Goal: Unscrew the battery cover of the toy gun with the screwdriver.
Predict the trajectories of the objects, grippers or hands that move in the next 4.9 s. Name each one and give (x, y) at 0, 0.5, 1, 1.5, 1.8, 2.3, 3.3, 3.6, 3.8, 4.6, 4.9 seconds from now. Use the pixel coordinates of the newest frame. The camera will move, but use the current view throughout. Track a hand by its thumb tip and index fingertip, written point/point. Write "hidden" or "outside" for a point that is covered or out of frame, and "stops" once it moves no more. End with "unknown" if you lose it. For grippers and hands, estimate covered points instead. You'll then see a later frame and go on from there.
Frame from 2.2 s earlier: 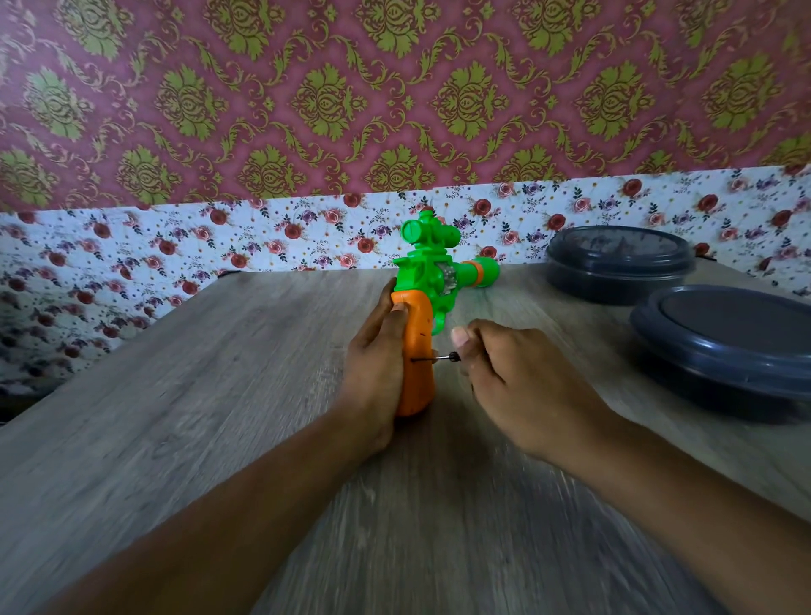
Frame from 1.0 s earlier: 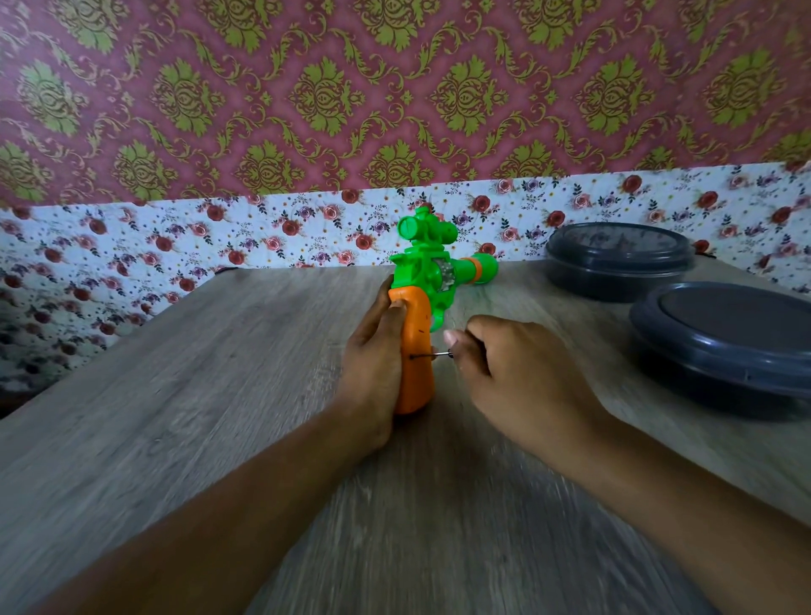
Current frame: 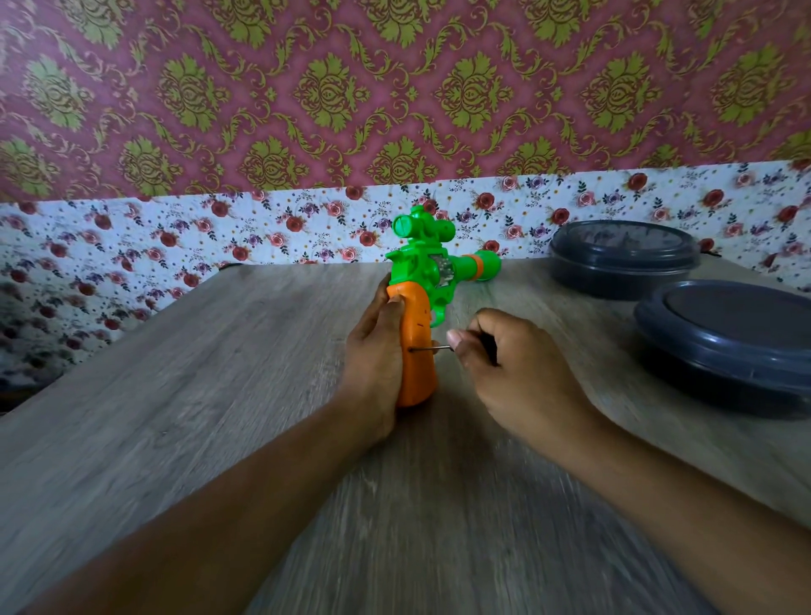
right hand: (443, 326)/(474, 360) (443, 322)/(451, 334) (450, 334)/(458, 338) (447, 314)/(468, 353) (444, 339)/(448, 336) (438, 331)/(456, 344) (435, 351)/(446, 353) (437, 348)/(445, 361) (436, 347)/(441, 358) (439, 334)/(457, 348) (438, 342)/(453, 345)

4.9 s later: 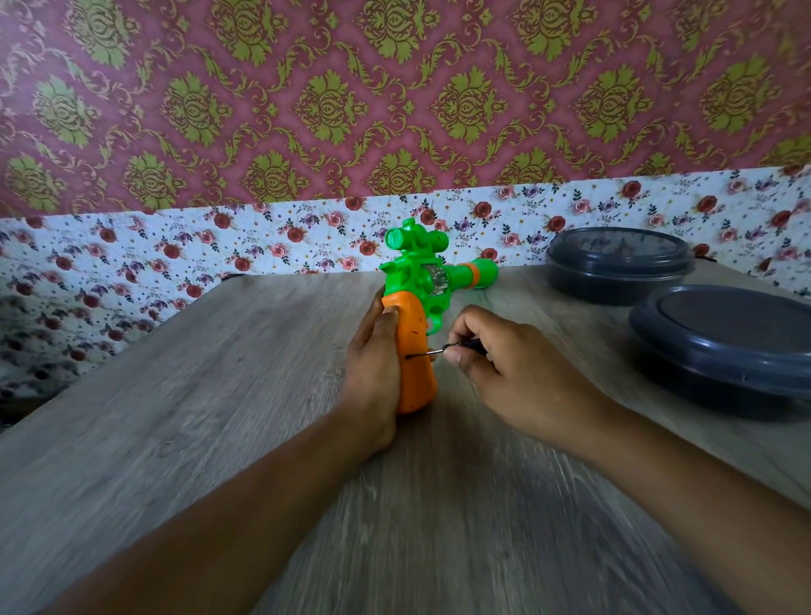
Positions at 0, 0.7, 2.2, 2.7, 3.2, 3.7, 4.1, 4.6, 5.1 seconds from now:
small black screwdriver: (451, 347) (460, 345) (465, 343) (465, 345) (524, 365) (543, 373) (571, 385) stops
right hand: (436, 349)/(451, 352) (439, 350)/(454, 349) (432, 353)/(447, 356) (432, 350)/(453, 356) (523, 367)/(518, 367) (487, 348)/(482, 351) (427, 355)/(433, 361) (426, 360)/(435, 379) (422, 375)/(430, 366)

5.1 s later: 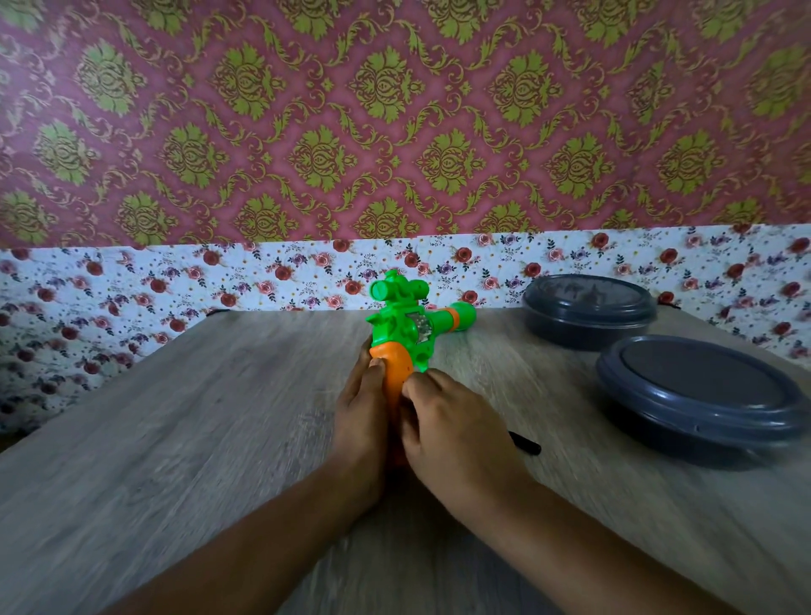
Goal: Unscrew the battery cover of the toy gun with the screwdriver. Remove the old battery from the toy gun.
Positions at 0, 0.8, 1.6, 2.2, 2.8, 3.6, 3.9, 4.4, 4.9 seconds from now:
green and orange toy gun: (404, 336) (390, 339) (411, 336) (403, 336) (400, 336) (396, 336) (392, 336) stops
small black screwdriver: (518, 441) (518, 441) (518, 441) (518, 441) (504, 434) (428, 367) (395, 350) (382, 356) (378, 345)
orange battery cover: (401, 410) (401, 410) (414, 411) (514, 390) (509, 402) stops
left hand: (380, 356)/(382, 335) (413, 391)/(390, 361) (377, 345)/(425, 370) (377, 353)/(390, 355) (377, 352)/(383, 353) (368, 350)/(383, 356) (363, 344)/(391, 353) (373, 356)/(401, 360) (376, 358)/(402, 351)
right hand: (397, 421)/(405, 412) (455, 443)/(460, 444) (391, 422)/(433, 445) (505, 401)/(548, 411) (500, 431)/(514, 417) (453, 355)/(445, 353) (427, 329)/(421, 338) (410, 357)/(404, 363) (400, 347)/(399, 357)

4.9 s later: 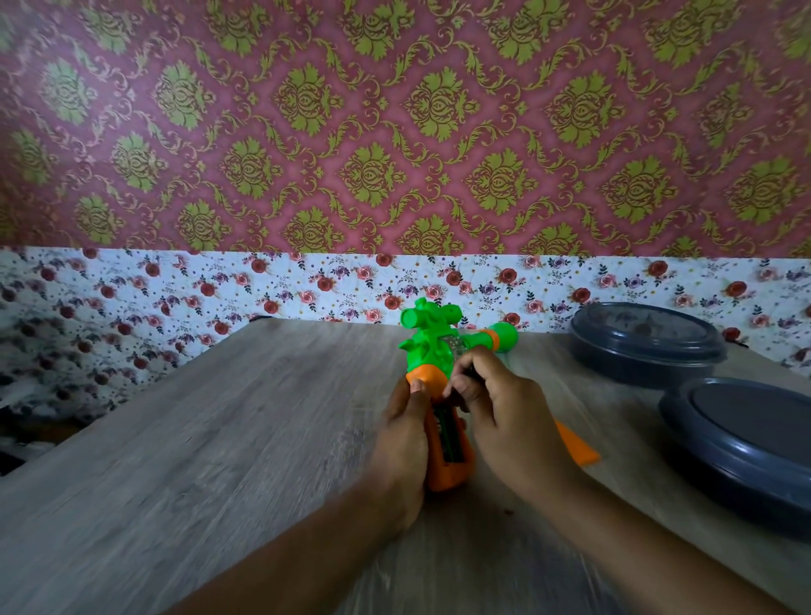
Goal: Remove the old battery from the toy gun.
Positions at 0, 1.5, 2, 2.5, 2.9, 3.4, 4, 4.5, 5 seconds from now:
green and orange toy gun: (435, 355) (448, 359) (446, 360) (448, 360) (449, 360) (451, 358) (468, 359) (451, 360) (451, 360)
small black screwdriver: (461, 384) (536, 406) (636, 430) (629, 384) (542, 405) (519, 414) (519, 394) (492, 380) (502, 418)
blue AA battery: (452, 432) (477, 441) (592, 470) (610, 474) stops
left hand: (421, 381)/(447, 375) (420, 378)/(437, 373) (421, 380)/(428, 372) (423, 380)/(427, 371) (424, 378)/(441, 375) (431, 378)/(452, 376) (442, 377)/(463, 372) (463, 384)/(468, 381) (463, 391)/(462, 378)
right hand: (451, 373)/(449, 384) (472, 424)/(477, 414) (584, 452)/(599, 452) (565, 372)/(579, 408) (494, 388)/(483, 383) (476, 402)/(461, 395) (494, 363)/(479, 384) (478, 350)/(470, 378) (445, 424)/(441, 408)

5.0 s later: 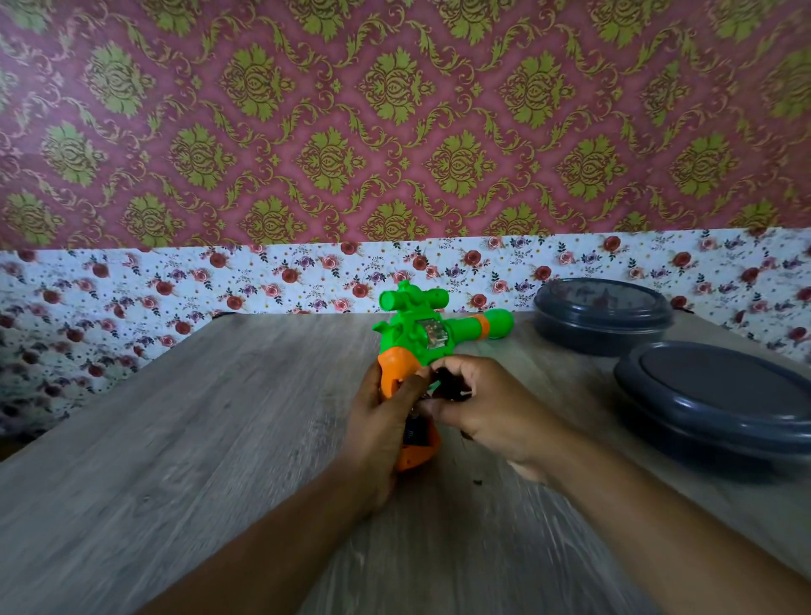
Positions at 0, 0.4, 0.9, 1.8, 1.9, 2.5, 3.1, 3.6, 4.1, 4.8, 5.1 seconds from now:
green and orange toy gun: (416, 341) (416, 341) (416, 343) (421, 342) (418, 341) (421, 340) (421, 341) (419, 343) (410, 347) (407, 359) (405, 362)
small black screwdriver: (451, 385) (495, 372) (583, 404) (433, 401) (432, 401) (435, 380) (416, 419) (439, 425) (555, 418) (479, 443) (488, 458)
blue AA battery: (419, 418) (457, 413) (556, 443) (564, 437) stops
blue AA battery: hidden (406, 420) (406, 420) (406, 420) (406, 420) (406, 420) (414, 425) (420, 429) (552, 443) hidden hidden
left hand: (429, 370)/(428, 358) (400, 355)/(412, 350) (397, 358)/(402, 349) (388, 352)/(417, 375) (389, 352)/(412, 368) (401, 362)/(425, 356) (407, 364)/(430, 375) (401, 361)/(422, 364) (395, 365)/(398, 357) (404, 390)/(394, 390) (399, 385)/(376, 405)
right hand: (412, 404)/(408, 389) (468, 414)/(468, 396) (586, 456)/(574, 438) (418, 402)/(398, 382) (417, 400)/(397, 372) (426, 382)/(407, 374) (412, 418)/(402, 406) (416, 428)/(419, 422) (557, 445)/(540, 427) (490, 441)/(479, 439) (498, 471)/(484, 458)

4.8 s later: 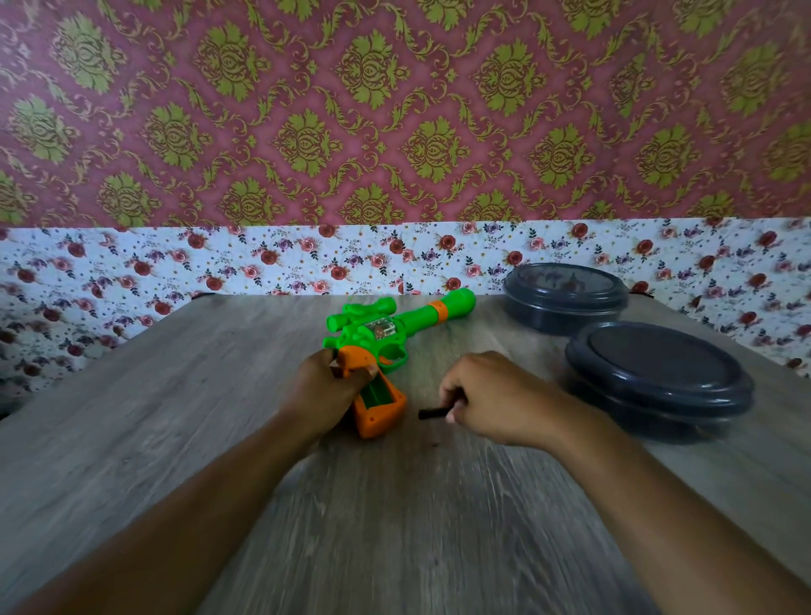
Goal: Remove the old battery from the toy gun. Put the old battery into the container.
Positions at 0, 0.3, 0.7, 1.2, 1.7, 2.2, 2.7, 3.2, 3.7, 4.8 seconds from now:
small black screwdriver: (438, 412) (445, 425) (455, 459) (466, 460) stops
round grey plastic container: (564, 314) (564, 314) (564, 314) (564, 314) (564, 314) (569, 316) (534, 338) (504, 348) (505, 359) (516, 356)
round grey container lid: (565, 284) (565, 284) (565, 284) (565, 284) (565, 284) (566, 282) (534, 299) (508, 309) (508, 308) (516, 293)
left hand: (372, 365)/(364, 366) (368, 361)/(346, 379) (364, 361)/(347, 379) (349, 346)/(329, 333) (504, 301)/(494, 265) (575, 323)/(574, 276) (512, 338)/(512, 304) (467, 356)/(471, 312) (507, 366)/(439, 288) (513, 366)/(448, 297)
right hand: (445, 409)/(436, 408) (450, 434)/(438, 423) (459, 459)/(448, 449) (474, 353)/(482, 350) (607, 375)/(615, 313) (613, 359)/(613, 312) (598, 358)/(623, 307) (508, 347)/(507, 302) (523, 360)/(514, 325) (544, 314)/(542, 293)

